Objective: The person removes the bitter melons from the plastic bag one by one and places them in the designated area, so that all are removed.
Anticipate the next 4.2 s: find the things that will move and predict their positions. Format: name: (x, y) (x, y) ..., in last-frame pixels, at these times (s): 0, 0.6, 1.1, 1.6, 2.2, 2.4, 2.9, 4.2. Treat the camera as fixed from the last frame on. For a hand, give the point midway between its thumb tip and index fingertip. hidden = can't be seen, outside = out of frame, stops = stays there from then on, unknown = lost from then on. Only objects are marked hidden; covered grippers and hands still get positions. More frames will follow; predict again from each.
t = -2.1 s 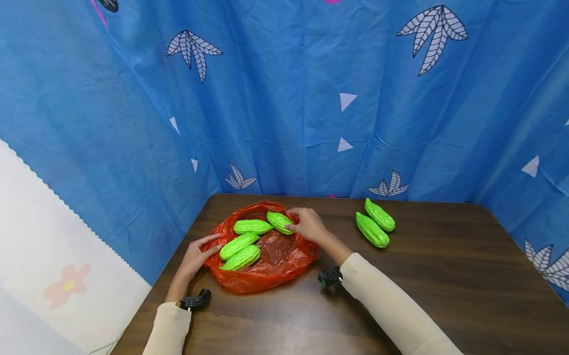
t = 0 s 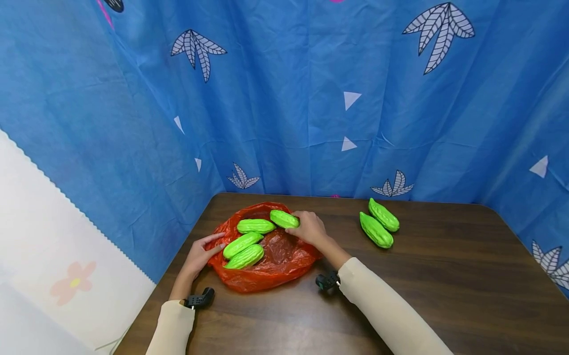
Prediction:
green bitter melon: (284, 219) (287, 219) (290, 223) (295, 230) (304, 236) (309, 236) (321, 240) (346, 241)
right hand: (287, 224) (291, 224) (294, 228) (299, 235) (310, 242) (314, 244) (327, 247) (352, 248)

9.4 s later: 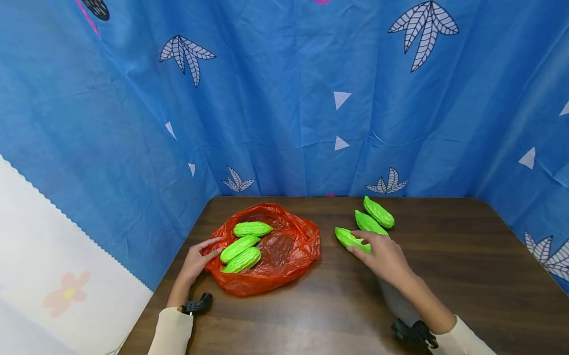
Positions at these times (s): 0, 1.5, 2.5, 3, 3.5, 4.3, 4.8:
right hand: (351, 244) (288, 260) (267, 254) (252, 257) (247, 258) stops

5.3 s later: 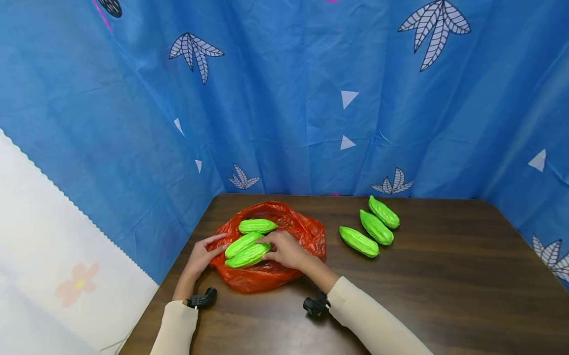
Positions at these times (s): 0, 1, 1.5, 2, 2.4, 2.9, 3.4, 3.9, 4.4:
green bitter melon: (248, 255) (263, 253) (273, 252) (284, 247) (296, 244) (315, 239) (332, 231) (349, 222) (358, 220)
right hand: (255, 252) (273, 251) (283, 250) (296, 245) (309, 243) (329, 240) (346, 234) (362, 226) (372, 224)

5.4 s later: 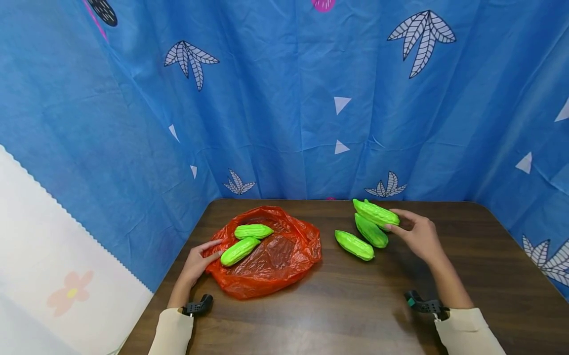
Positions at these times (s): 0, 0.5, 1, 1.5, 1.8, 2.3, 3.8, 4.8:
green bitter melon: (376, 214) (385, 214) (392, 212) (401, 213) (408, 214) (414, 217) (412, 224) (412, 225)
right hand: (391, 218) (399, 218) (407, 218) (416, 220) (422, 221) (428, 226) (426, 232) (425, 231)

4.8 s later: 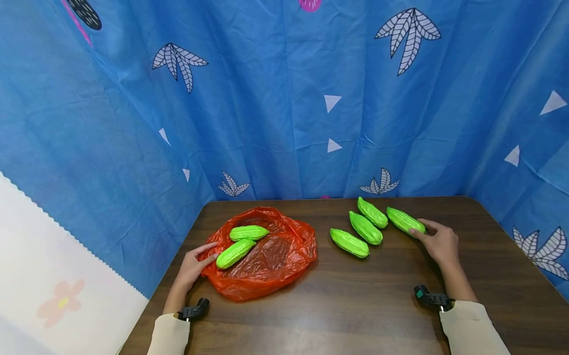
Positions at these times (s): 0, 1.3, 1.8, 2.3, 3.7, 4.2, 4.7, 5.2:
right hand: (418, 226) (424, 219) (413, 210) (391, 210) (330, 235) (299, 243) (272, 251) (255, 254)

